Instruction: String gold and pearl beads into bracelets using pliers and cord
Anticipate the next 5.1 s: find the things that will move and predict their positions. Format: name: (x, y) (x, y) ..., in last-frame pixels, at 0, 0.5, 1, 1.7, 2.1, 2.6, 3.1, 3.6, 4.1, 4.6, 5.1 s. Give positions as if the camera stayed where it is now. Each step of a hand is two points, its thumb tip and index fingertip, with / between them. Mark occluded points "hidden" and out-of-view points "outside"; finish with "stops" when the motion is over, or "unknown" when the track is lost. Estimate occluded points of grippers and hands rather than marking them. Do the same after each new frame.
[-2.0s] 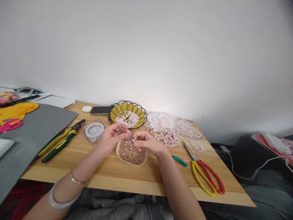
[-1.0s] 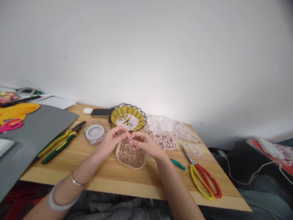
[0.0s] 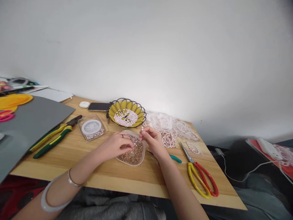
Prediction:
cord strung with pearl beads: (142, 128) (140, 130) (142, 132) (140, 146) (139, 152) (137, 151) (137, 151) (138, 150) (139, 143) (141, 134) (140, 136)
left hand: (132, 149)/(134, 150) (135, 158)/(135, 160) (135, 145)/(134, 148) (134, 139)/(129, 139) (133, 141)/(133, 140) (134, 144)/(134, 142) (133, 143)/(134, 142) (134, 144)/(132, 144) (134, 143)/(137, 137) (130, 147)/(134, 148) (129, 144)/(133, 144)
right hand: (141, 131)/(142, 135) (139, 132)/(140, 136) (141, 136)/(142, 139) (140, 150)/(143, 150) (140, 157)/(144, 155) (138, 156)/(142, 155) (138, 156)/(142, 155) (138, 155)/(143, 154) (140, 147)/(141, 148) (141, 138)/(141, 140) (141, 139)/(141, 141)

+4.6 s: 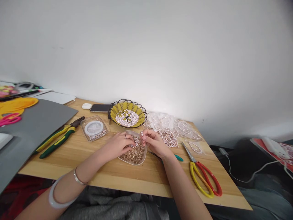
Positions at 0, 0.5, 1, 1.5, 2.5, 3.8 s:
cord strung with pearl beads: (142, 134) (141, 135) (141, 135) (141, 138) (140, 143) (139, 151)
left hand: (132, 147)/(135, 148) (131, 144)/(135, 144) (133, 148)/(134, 150) (130, 147)/(132, 147) (133, 137)/(133, 131) (136, 144)/(135, 135)
right hand: (142, 137)/(143, 140) (142, 139)/(143, 141) (141, 139)/(143, 142) (141, 141)/(143, 144) (141, 147)/(143, 149) (140, 156)/(143, 156)

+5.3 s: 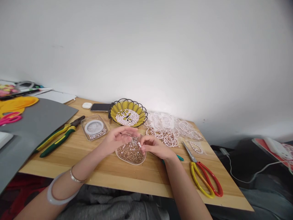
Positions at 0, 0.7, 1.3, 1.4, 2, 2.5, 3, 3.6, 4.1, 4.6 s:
cord strung with pearl beads: (139, 144) (143, 132) (143, 132) (143, 132) (141, 139) (141, 140) (139, 147) stops
left hand: (134, 138)/(136, 133) (137, 150)/(138, 153) (137, 158)/(135, 158) (139, 154)/(133, 156) (135, 140)/(134, 141) (135, 142)/(135, 141) (134, 134)/(134, 138) (134, 135)/(134, 138) (135, 139)/(133, 139) (135, 139)/(134, 139)
right hand: (140, 149)/(141, 149) (144, 137)/(144, 139) (143, 137)/(144, 140) (143, 137)/(144, 139) (141, 143)/(144, 145) (141, 144)/(144, 147) (141, 152)/(144, 152) (139, 151)/(143, 151) (139, 152)/(143, 152) (141, 150)/(144, 151)

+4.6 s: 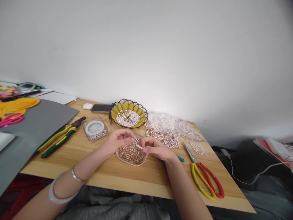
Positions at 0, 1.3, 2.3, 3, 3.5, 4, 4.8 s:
cord strung with pearl beads: (140, 147) (142, 138) (142, 137) (143, 137) (144, 139) (142, 169) (143, 167)
white earbud case: (87, 106) (87, 106) (89, 105) (110, 104) stops
black smartphone: (102, 108) (102, 108) (102, 108) (105, 107) (107, 106) stops
left hand: (136, 140)/(134, 140) (116, 116)/(118, 112) (94, 102)/(94, 99) unknown
right hand: (141, 150)/(145, 151) (142, 143)/(143, 144) (142, 141)/(143, 143) (144, 140)/(145, 142) (145, 142)/(146, 144) (149, 175)/(143, 169) (150, 170)/(144, 166)

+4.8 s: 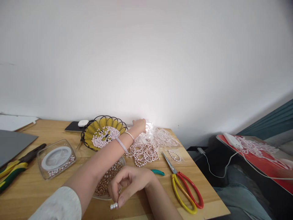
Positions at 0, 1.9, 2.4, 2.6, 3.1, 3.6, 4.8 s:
cord strung with pearl beads: (114, 206) (114, 199) (114, 205) (115, 205) (115, 202) (114, 203) (114, 207)
clear bag with pearl bracelet: (147, 128) hidden (145, 122) (145, 122) (140, 122) (139, 119) (148, 130)
right hand: (121, 209)/(116, 202) (119, 212)/(119, 196) (122, 209)/(118, 202) (123, 209)/(119, 202) (123, 211)/(119, 201) (122, 210)/(118, 201) (121, 210)/(118, 204)

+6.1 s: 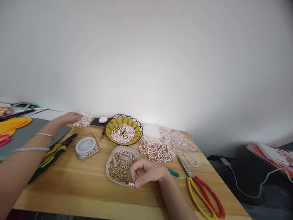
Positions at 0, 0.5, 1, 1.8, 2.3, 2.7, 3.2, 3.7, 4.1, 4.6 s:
cord strung with pearl beads: (131, 184) (130, 155) (131, 148) (124, 151) (125, 150) (122, 160) (123, 162) (126, 160) stops
right hand: (136, 195)/(135, 184) (130, 161)/(132, 162) (130, 152)/(132, 154) (127, 153)/(128, 156) (131, 147)/(129, 153) (122, 160)/(124, 168) (172, 142)/(173, 141) (174, 140)/(177, 137) (172, 140)/(174, 137) (179, 142)/(181, 139)

